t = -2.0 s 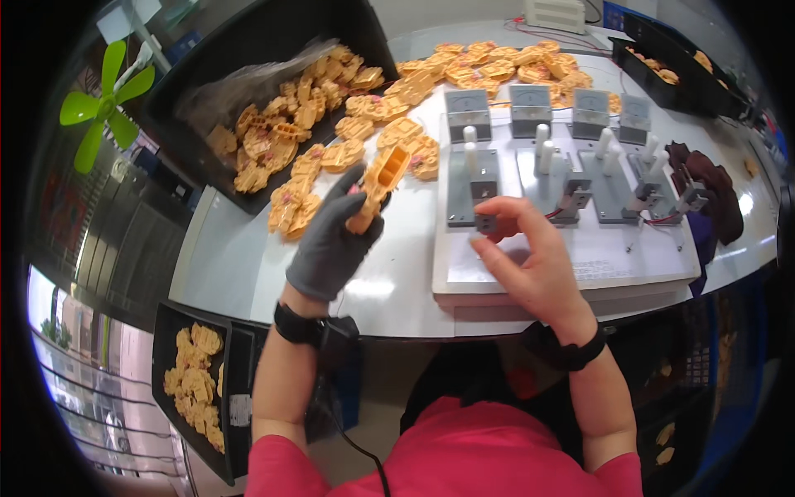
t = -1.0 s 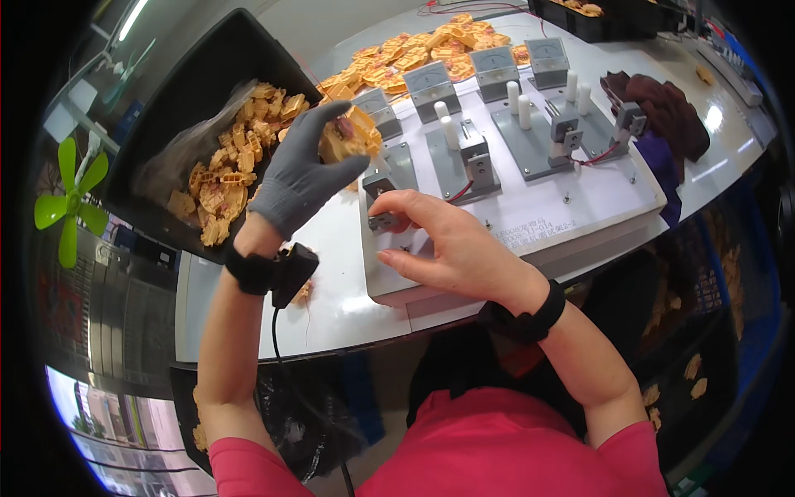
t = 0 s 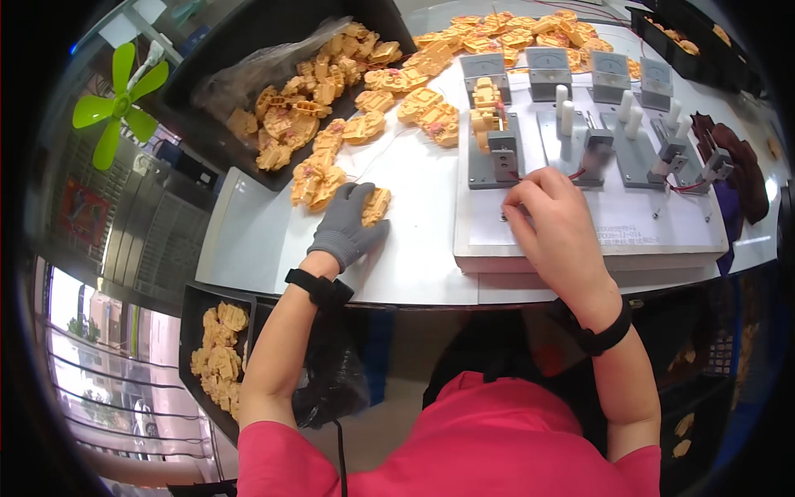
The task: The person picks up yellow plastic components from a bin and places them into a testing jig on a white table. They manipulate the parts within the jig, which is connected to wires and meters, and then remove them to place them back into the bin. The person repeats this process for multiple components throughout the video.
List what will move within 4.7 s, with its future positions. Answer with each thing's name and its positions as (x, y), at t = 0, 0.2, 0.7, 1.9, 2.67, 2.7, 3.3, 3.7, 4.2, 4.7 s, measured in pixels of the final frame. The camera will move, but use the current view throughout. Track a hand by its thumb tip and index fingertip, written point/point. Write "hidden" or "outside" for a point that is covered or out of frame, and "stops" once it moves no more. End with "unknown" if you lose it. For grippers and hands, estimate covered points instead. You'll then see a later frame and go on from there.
yellow plastic gearbox: (373, 206) (371, 213) (348, 213) (381, 194) (364, 188) (363, 189) (426, 145) (498, 85) (542, 90) (556, 104)
left hand: (382, 223)/(367, 187) (372, 232)/(365, 189) (307, 187)/(353, 171) (353, 162)/(408, 140) (353, 160)/(413, 138) (352, 160)/(414, 138) (399, 142)/(413, 129) (499, 60)/(477, 37) (555, 64)/(546, 66) (609, 89)/(562, 83)
right hand: (515, 213)/(517, 205) (508, 222)/(510, 217) (516, 212)/(518, 198) (583, 189)/(594, 145) unknown

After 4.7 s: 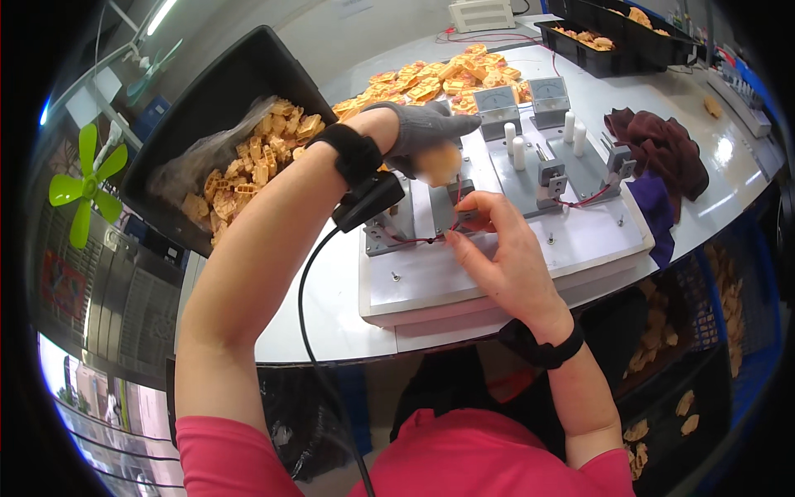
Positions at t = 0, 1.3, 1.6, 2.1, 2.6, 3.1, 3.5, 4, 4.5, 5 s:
yellow plastic gearbox: hidden hidden hidden hidden hidden hidden (252, 254) (295, 229) (271, 240) (286, 295)
yellow plastic gearbox: (262, 271) (262, 271) (262, 271) (262, 271) (262, 271) (262, 271) (280, 261) (301, 249) (320, 235) (320, 235)
left hand: (484, 130)/(450, 133) (434, 179)/(428, 126) (440, 176)/(437, 123) (444, 178)/(443, 137) (410, 180)/(429, 159) (273, 235)/(268, 215) (283, 273)/(276, 248) (295, 244)/(281, 222) (260, 243)/(261, 236) (251, 295)/(277, 278)
right hand: (454, 240)/(464, 205) (451, 236)/(460, 213) (452, 230)/(461, 209) (456, 225)/(460, 210) (459, 226)/(465, 189) (464, 235)/(481, 205) (479, 233)/(496, 202) (476, 234)/(493, 203) (478, 238)/(494, 206) (487, 233)/(500, 197)

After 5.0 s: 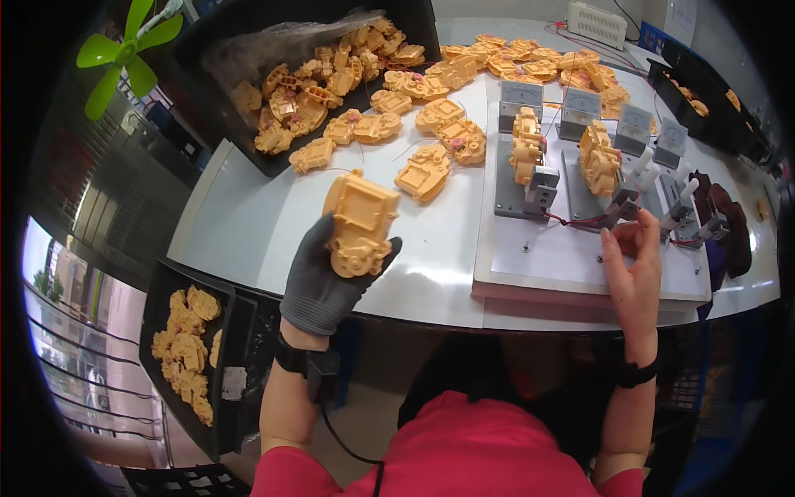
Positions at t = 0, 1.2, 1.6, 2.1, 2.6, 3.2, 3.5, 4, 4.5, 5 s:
yellow plastic gearbox: (360, 225) (423, 230) (452, 236) (481, 241) (518, 215) (659, 138) (652, 193) (656, 175) stops
gray sliding jig clamp: (678, 219) (680, 219) (680, 224) (679, 221) (679, 221) (683, 230) (685, 234) (680, 223) stops
left hand: (322, 213)/(355, 201) (415, 260)/(425, 220) (431, 267)/(432, 208) (462, 280)/(454, 201) (497, 254)/(490, 169) (648, 162)/(654, 115) (640, 203)/(650, 168) (488, 193)/(503, 127) (337, 255)/(334, 239) (331, 258)/(330, 243)
right hand: (609, 236)/(629, 209) (680, 234)/(688, 211) (679, 236)/(685, 212) (677, 232)/(683, 210) (673, 234)/(680, 228) (668, 237)/(674, 233) (667, 239)/(675, 230) (668, 237)/(678, 216) (695, 239)/(694, 232) (705, 222)/(705, 221)

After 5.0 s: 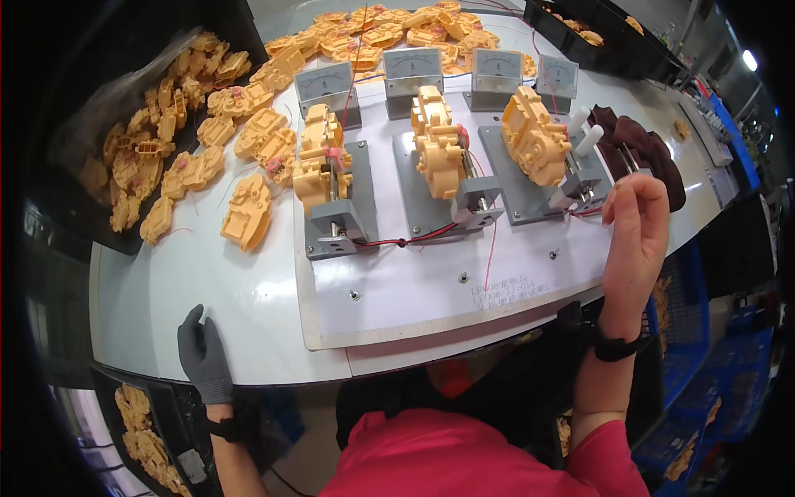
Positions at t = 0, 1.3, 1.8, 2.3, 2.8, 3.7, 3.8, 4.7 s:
left hand: (205, 325)/(199, 310) (203, 324)/(199, 310) (202, 324)/(198, 309) (202, 322)/(197, 308) (199, 323)/(182, 304) (199, 324)/(170, 303) (199, 324)/(171, 302) (198, 326)/(178, 304)
right hand: (620, 188)/(620, 184) (617, 194)/(616, 168) (600, 203)/(603, 177) (591, 210)/(597, 181) (585, 214)/(594, 171) (584, 212)/(586, 174) (584, 213)/(587, 174) (561, 260)/(562, 249)

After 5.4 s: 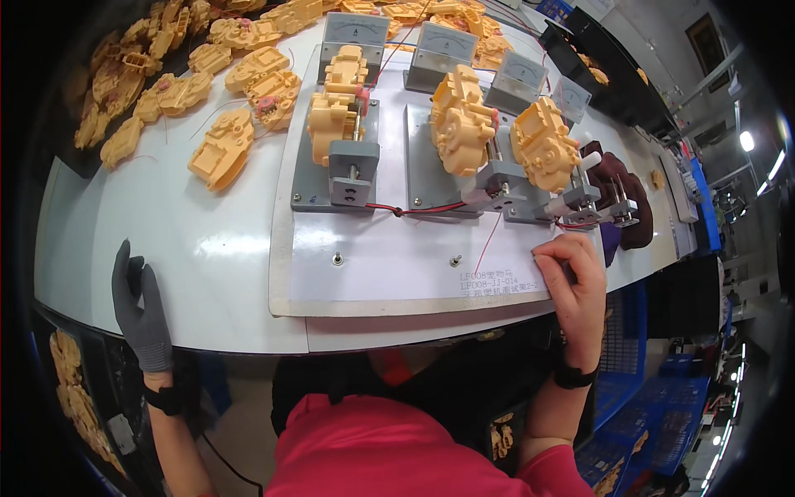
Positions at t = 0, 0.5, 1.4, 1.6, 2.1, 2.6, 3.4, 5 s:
right hand: (541, 261)/(543, 253) (523, 256)/(521, 243) (435, 260)/(449, 256) (429, 257)/(446, 255) (425, 255)/(441, 257) (428, 249)/(445, 256) (429, 248)/(444, 253) (455, 262)/(465, 259)

